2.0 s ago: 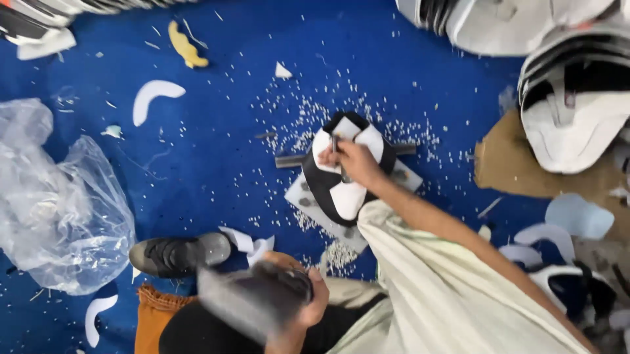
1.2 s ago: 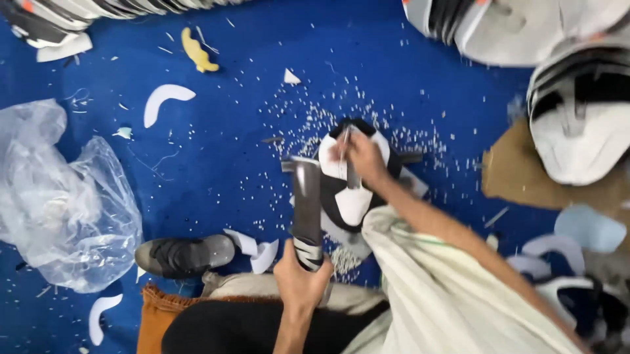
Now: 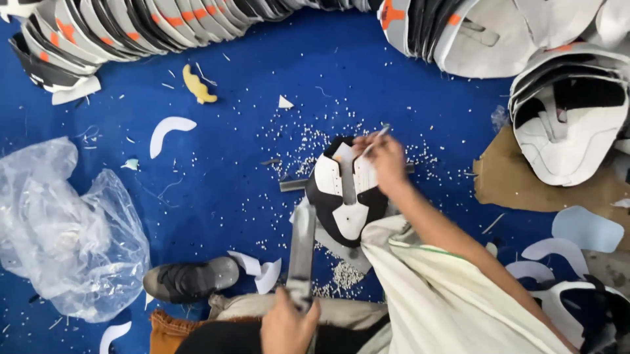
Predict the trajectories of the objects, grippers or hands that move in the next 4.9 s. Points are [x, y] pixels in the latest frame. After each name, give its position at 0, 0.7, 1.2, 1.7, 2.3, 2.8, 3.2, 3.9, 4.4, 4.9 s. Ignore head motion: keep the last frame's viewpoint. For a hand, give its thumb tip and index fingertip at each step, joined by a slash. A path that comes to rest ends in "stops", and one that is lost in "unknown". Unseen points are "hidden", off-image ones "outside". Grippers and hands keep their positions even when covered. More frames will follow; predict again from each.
flat metal striking bar with wrapped handle: [301, 251] [316, 281] stops
small metal hole punch: [375, 141] [389, 165] [416, 170] [415, 187] [412, 217] [419, 214] [417, 211] [410, 194] [381, 211] [386, 210]
black and white shoe upper: [346, 192] [312, 151] hidden hidden hidden hidden hidden hidden hidden hidden
black and white shoe upper: [569, 130] [569, 130] [569, 130] [569, 130] [358, 220] [379, 221] [379, 221] [367, 228] [368, 236] [373, 234]
left hand: [315, 303]/[289, 291] [288, 169]/[276, 169] [313, 200]/[300, 191] [311, 199]/[293, 186] [343, 247]/[297, 204] [351, 232]/[324, 204] [348, 230]/[321, 209] [326, 234]/[332, 218] [354, 241]/[340, 213] [359, 242]/[343, 213]
right hand: [365, 146]/[362, 147] [400, 155]/[391, 148] [411, 179]/[404, 179] [501, 138]/[525, 120] [399, 230]/[385, 214] [410, 230]/[398, 217] [409, 222]/[400, 212] [399, 198]/[393, 187] [364, 224]/[362, 213] [370, 225]/[368, 215]

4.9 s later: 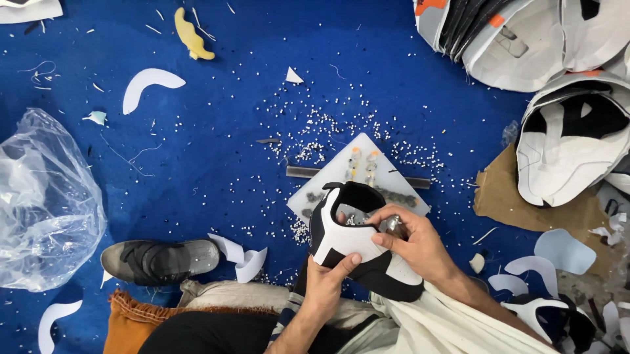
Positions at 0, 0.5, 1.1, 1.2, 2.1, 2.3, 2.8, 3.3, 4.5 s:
flat metal striking bar with wrapped handle: [296, 293] [296, 293] [296, 293] [296, 293] [296, 293] [296, 293] [296, 293] [296, 293] [319, 260]
small metal hole punch: [392, 226] [414, 241] [412, 254] [409, 256] [389, 213] [434, 193] [396, 209] [422, 155] [376, 169]
black and white shoe upper: [362, 242] [346, 232] [344, 239] [343, 238] [342, 234] [348, 215] [360, 212] [385, 170] [361, 177]
left hand: [359, 257]/[343, 221] [367, 271]/[369, 256] [388, 304]/[378, 256] [360, 288]/[360, 256] [343, 275]/[353, 248] [309, 252]/[327, 249] [318, 211]/[314, 202] [325, 158]/[321, 161] [317, 278]/[316, 246]
right hand: [373, 240]/[372, 227] [390, 257]/[393, 249] [390, 270]/[383, 235] [388, 274]/[378, 237] [370, 225]/[371, 225] [437, 197]/[413, 199] [377, 222]/[380, 189] [390, 162]/[386, 163] [371, 182]/[364, 172]

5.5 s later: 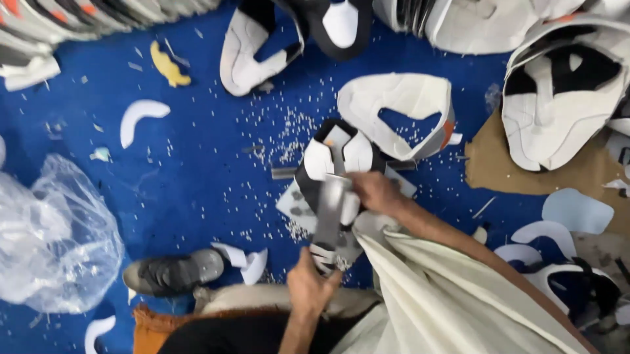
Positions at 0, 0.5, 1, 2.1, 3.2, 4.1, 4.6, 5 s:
flat metal striking bar with wrapped handle: [330, 221] [277, 332] [269, 279] [333, 214] outside [306, 233] [291, 232] [297, 225]
small metal hole punch: [354, 164] [349, 163] [349, 144] hidden [325, 162] [330, 170] [334, 152] [331, 148]
left hand: [327, 263]/[315, 263] [326, 296]/[296, 282] [335, 263]/[313, 247] [335, 260]/[315, 251] [306, 331]/[284, 318] [324, 271]/[303, 263] [319, 269]/[297, 261] [319, 267]/[300, 261]
right hand: [344, 188]/[335, 180] [345, 171]/[341, 173] [343, 153]/[336, 154] [344, 169]/[334, 161] [322, 171]/[318, 173] [332, 177]/[323, 176] [330, 162]/[327, 164] [326, 159]/[318, 159]

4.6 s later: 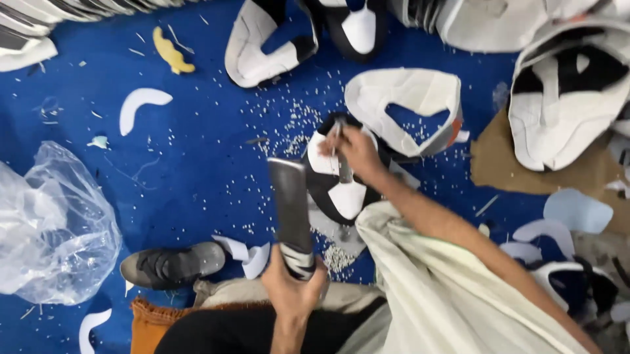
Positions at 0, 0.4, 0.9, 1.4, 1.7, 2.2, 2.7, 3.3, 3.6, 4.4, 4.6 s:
flat metal striking bar with wrapped handle: [292, 216] [298, 209] [293, 202] [283, 211] [304, 245] stops
small metal hole punch: [337, 136] [334, 131] [332, 117] [360, 104] [435, 141] [447, 124] [367, 242] hidden hidden [394, 143] [383, 146]
black and white shoe upper: [343, 169] [343, 169] [343, 169] [343, 169] [343, 169] [258, 120] hidden hidden hidden hidden hidden
white and grey shoe upper with blue stripes: [405, 111] [405, 111] [405, 111] [405, 111] [405, 111] [416, 117] [325, 217] [340, 155] [339, 143] [340, 161] [340, 161]
left hand: [320, 254]/[298, 245] [320, 252]/[301, 246] [317, 248]/[295, 241] [305, 265]/[280, 258] [309, 279]/[275, 253] [264, 129]/[255, 129] [300, 209]/[291, 194] [314, 182]/[322, 164] [330, 193]/[338, 174] [294, 238]/[287, 222] [294, 265]/[283, 243]
right hand: [333, 146]/[329, 147] [329, 142]/[321, 143] [323, 126]/[318, 128] [355, 108]/[347, 106] [429, 143]/[421, 129] [431, 131]/[430, 123] [364, 238]/[357, 229] [370, 144]/[356, 124] [377, 180]/[357, 160] [390, 150]/[383, 149] [376, 153]/[370, 148]

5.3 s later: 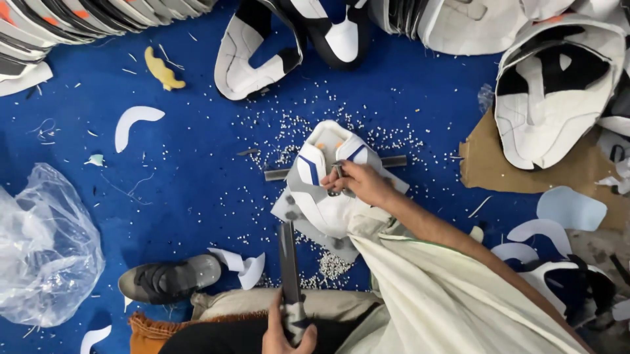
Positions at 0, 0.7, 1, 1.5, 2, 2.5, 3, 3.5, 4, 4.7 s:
flat metal striking bar with wrapped handle: [290, 280] [304, 229] [215, 299] [279, 234] [290, 235] [296, 225] [302, 224] [317, 215] [244, 300] [267, 261]
small metal hole punch: [340, 172] [353, 148] [342, 160] [345, 153] [346, 149] [350, 141] [353, 135] [345, 155] [322, 169] [320, 166]
left hand: [309, 324]/[278, 283] [329, 274]/[311, 266] [321, 302]/[296, 291] [324, 276]/[301, 260] [329, 274]/[309, 259] [328, 269]/[305, 257] [326, 269]/[305, 257] [328, 260]/[309, 252] [307, 319]/[278, 305] [310, 292]/[284, 276]
right hand: [337, 178]/[334, 179] [344, 161]/[338, 163] [339, 170]/[335, 172] [343, 160]/[338, 163] [340, 159]/[333, 158] [346, 144]/[343, 147] [346, 139]/[343, 143] [342, 156]/[337, 154] [318, 183]/[317, 183] [317, 173]/[313, 175]

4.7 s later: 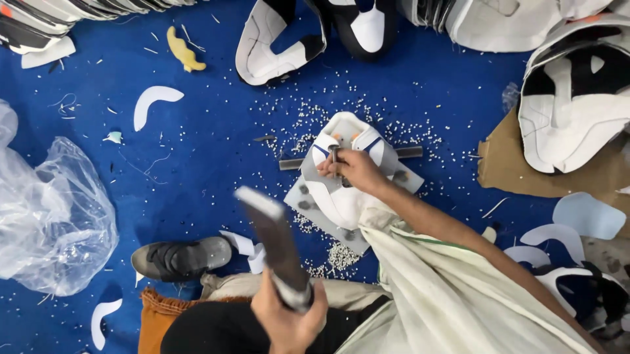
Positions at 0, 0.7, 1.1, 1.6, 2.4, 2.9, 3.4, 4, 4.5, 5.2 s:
flat metal striking bar with wrapped handle: [278, 248] [253, 315] [284, 233] [280, 240] [301, 224] [327, 268] stops
small metal hole punch: [334, 157] [334, 147] [336, 141] [334, 139] [325, 155] [411, 146] [471, 130] [435, 127] [392, 124] hidden
white and grey shoe upper with blue stripes: [348, 171] [348, 171] [348, 171] [348, 171] [348, 171] [348, 171] [200, 125] hidden hidden hidden
black and white shoe upper: [576, 103] [576, 103] [576, 103] [576, 103] [576, 103] [576, 103] [576, 103] [400, 197] [352, 136] [345, 167]
left hand: [319, 281]/[294, 265] [316, 276]/[305, 274] [324, 263]/[301, 253] [324, 269]/[297, 253] [323, 246]/[301, 239] [309, 294]/[281, 271] [217, 196]/[229, 188] [397, 269]/[392, 226] [321, 145]/[325, 118] [350, 221]/[348, 201]
right hand: [330, 164]/[326, 166] [328, 159]/[326, 161] [330, 147]/[326, 150] [331, 144]/[326, 146] [327, 152]/[320, 147] [405, 151]/[396, 142] [460, 132]/[471, 128] [452, 186]/[436, 183] [371, 147]/[366, 110] [371, 203]/[362, 180]

